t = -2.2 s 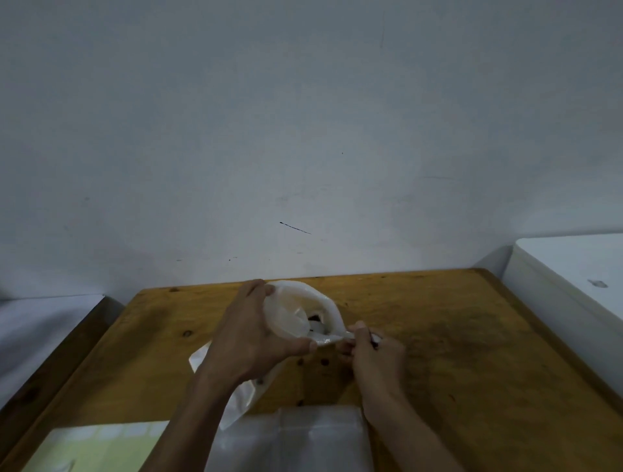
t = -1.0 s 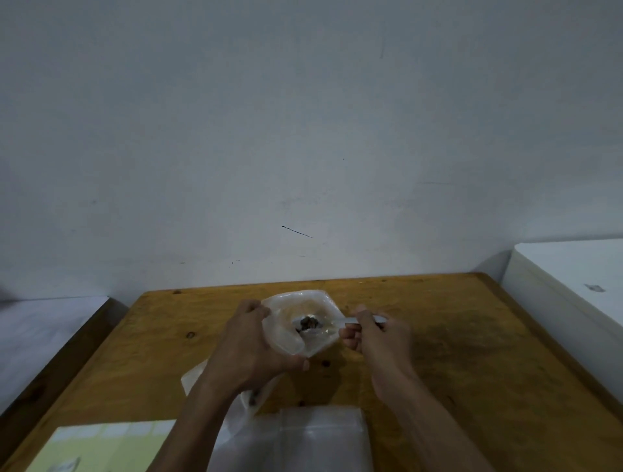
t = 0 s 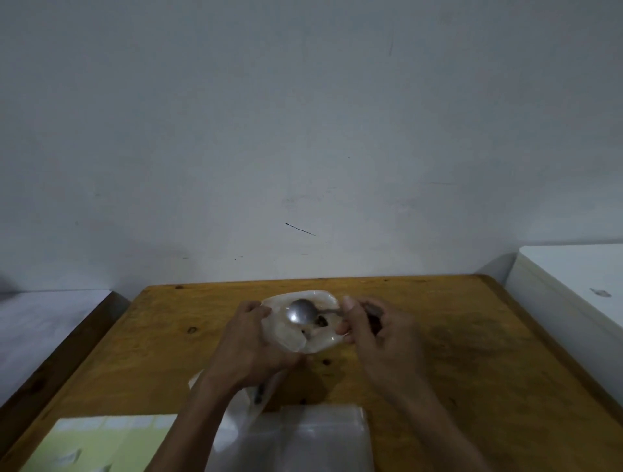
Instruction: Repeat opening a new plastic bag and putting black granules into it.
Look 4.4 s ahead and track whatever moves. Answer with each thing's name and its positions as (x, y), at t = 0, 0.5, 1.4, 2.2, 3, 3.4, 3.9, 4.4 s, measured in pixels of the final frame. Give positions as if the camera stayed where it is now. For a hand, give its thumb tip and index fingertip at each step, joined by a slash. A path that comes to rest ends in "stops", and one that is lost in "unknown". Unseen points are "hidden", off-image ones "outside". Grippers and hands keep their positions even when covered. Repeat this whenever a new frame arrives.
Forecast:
metal spoon: (326, 312) (337, 322) (331, 330) (334, 320) (334, 321) (334, 322) (334, 318) (342, 321)
zip bag with a few black granules: (249, 394) (241, 373) (235, 367) (232, 368) (232, 365) (230, 368) (231, 365) (230, 362)
left hand: (311, 358)/(273, 304) (318, 359)/(283, 291) (325, 363)/(296, 299) (326, 360)/(297, 296) (327, 359)/(296, 296) (325, 358)/(294, 294) (328, 357)/(298, 292) (337, 356)/(305, 295)
right hand: (351, 299)/(339, 306) (345, 317)/(336, 317) (330, 338)/(325, 332) (334, 331)/(331, 321) (338, 329)/(333, 321) (341, 361)/(332, 331) (344, 345)/(331, 314) (345, 325)/(339, 329)

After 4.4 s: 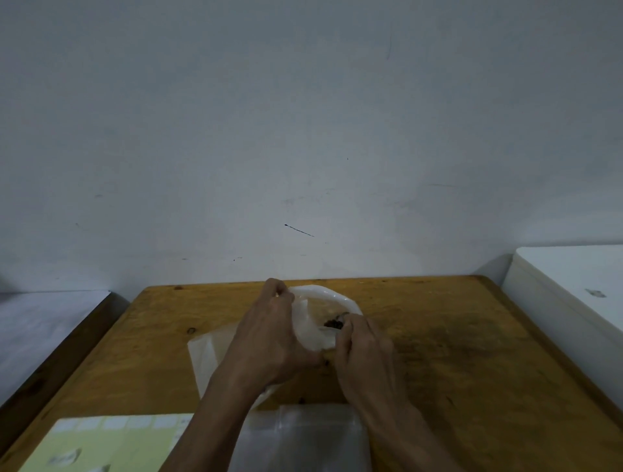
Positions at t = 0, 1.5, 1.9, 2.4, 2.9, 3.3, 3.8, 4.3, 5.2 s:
metal spoon: (340, 321) (353, 330) (355, 327) (355, 328) (363, 324) (358, 337) (354, 324) (352, 323) (358, 330)
left hand: (334, 355)/(304, 295) (334, 360)/(306, 298) (335, 360)/(305, 298) (334, 357)/(303, 296) (332, 355)/(303, 300) (334, 356)/(309, 305) (340, 362)/(316, 305) (328, 359)/(304, 308) (332, 369)/(314, 317)
right hand: (342, 325)/(337, 329) (375, 321)/(364, 326) (371, 325)/(366, 323) (371, 329)/(370, 324) (376, 318)/(362, 322) (374, 333)/(365, 331) (365, 326)/(362, 316) (365, 323)/(359, 318) (378, 333)/(366, 327)

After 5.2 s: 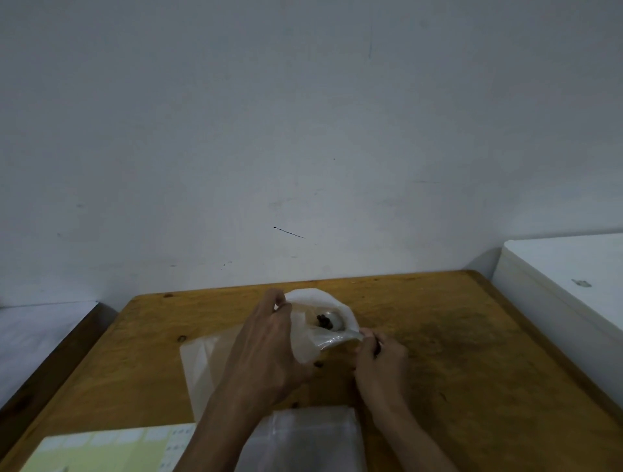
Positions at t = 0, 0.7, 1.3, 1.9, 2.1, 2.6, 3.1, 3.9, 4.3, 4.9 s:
metal spoon: (350, 330) (345, 346) (349, 339) (348, 330) (346, 329) (349, 334) (353, 331) (343, 305) (332, 301) (297, 294)
zip bag with a few black granules: (216, 365) (215, 365) (216, 367) (221, 371) (219, 369) (235, 373) (239, 380) (230, 379) (234, 366) (252, 356)
left hand: (325, 371)/(305, 320) (319, 369)/(302, 319) (326, 372)/(306, 321) (330, 373)/(311, 318) (325, 359)/(294, 311) (316, 348)/(282, 300) (302, 368)/(276, 309) (275, 367)/(250, 309) (275, 361)/(248, 295) (291, 337)/(245, 280)
right hand: (370, 332)/(358, 327) (366, 357)/(355, 347) (370, 347)/(357, 349) (361, 337)/(350, 329) (361, 335)/(350, 327) (369, 335)/(358, 328) (385, 324)/(370, 324) (377, 296)/(359, 300) (365, 290)/(347, 296) (331, 284)/(314, 286)

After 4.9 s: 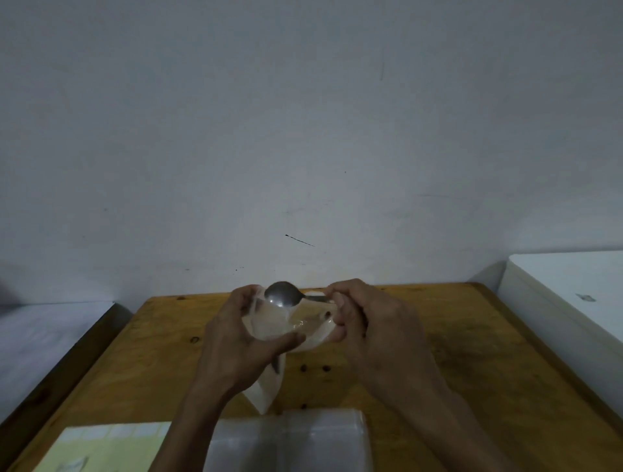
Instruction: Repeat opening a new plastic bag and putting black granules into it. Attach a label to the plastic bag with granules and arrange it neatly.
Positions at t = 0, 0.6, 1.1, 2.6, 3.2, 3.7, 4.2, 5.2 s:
metal spoon: (311, 297) (407, 328) stops
zip bag with a few black granules: (266, 355) (279, 327) (292, 332) (270, 471) outside outside outside (117, 423)
small white label: (72, 464) (72, 464) (72, 464) (72, 464) hidden hidden (14, 435) (112, 383)
left hand: (303, 338)/(260, 283) (311, 318)/(262, 275) (318, 302)/(267, 262) (245, 401)/(254, 412) outside outside outside (101, 380)/(110, 369)
right hand: (344, 288)/(327, 289) (418, 342)/(413, 353) (313, 335)/(312, 297) (284, 392)/(277, 388) (72, 429)/(82, 448) (52, 463)/(92, 464) (20, 418)/(36, 437) (106, 375)/(163, 325)

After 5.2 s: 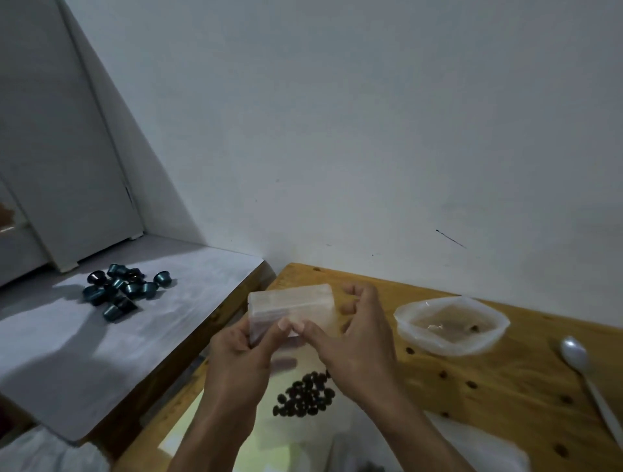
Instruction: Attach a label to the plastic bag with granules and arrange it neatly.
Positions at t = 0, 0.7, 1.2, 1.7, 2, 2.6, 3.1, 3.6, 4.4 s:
zip bag with a few black granules: (297, 360) (309, 304) (308, 302) (301, 300) stops
zip bag of black granules: (365, 453) (365, 453) (365, 453) (365, 453) (365, 453) (378, 470) (261, 393) (176, 407) (234, 406)
small white label: (296, 326) (310, 279) (309, 288) stops
left hand: (291, 321)/(294, 313) (306, 300)/(284, 273) (299, 301)/(287, 279) (310, 321)/(299, 304) (365, 399)/(339, 377) (345, 379)/(339, 381) (248, 331)/(264, 329) (155, 346)/(167, 349) (216, 336)/(233, 348)
right hand: (296, 318)/(337, 290) (323, 300)/(343, 276) (318, 303)/(323, 296) (337, 327)/(339, 319) (385, 410)/(388, 371) (377, 391)/(381, 353) (288, 319)/(291, 320) (262, 419)/(289, 415) (240, 349)/(252, 363)

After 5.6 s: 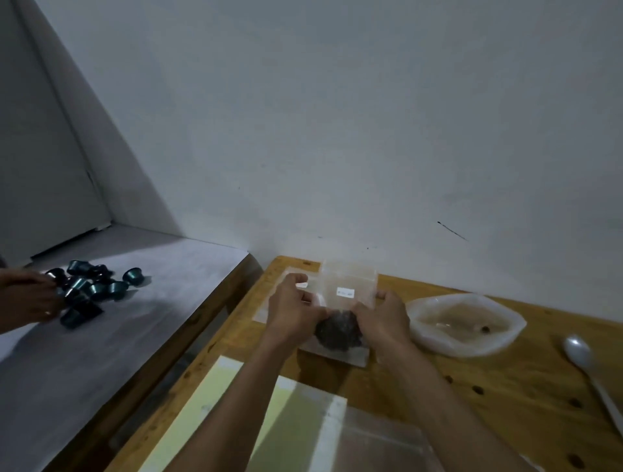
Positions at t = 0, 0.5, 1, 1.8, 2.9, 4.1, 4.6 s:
zip bag of black granules: outside outside outside outside (156, 463) (215, 460) (231, 451)
small white label: (247, 419) (247, 419) (247, 419) (247, 419) hidden (216, 389) (234, 379)
left hand: (333, 309)/(306, 276) (335, 302)/(329, 281) (371, 358)/(355, 346) (480, 446)/(466, 456) (117, 386)/(144, 387) (194, 373)/(225, 379) (230, 380)/(241, 370)
right hand: (354, 300)/(369, 293) (361, 314)/(376, 299) (383, 356)/(391, 334) (517, 464)/(530, 416) (265, 389)/(285, 410) (225, 380)/(235, 406) (226, 370)/(259, 347)

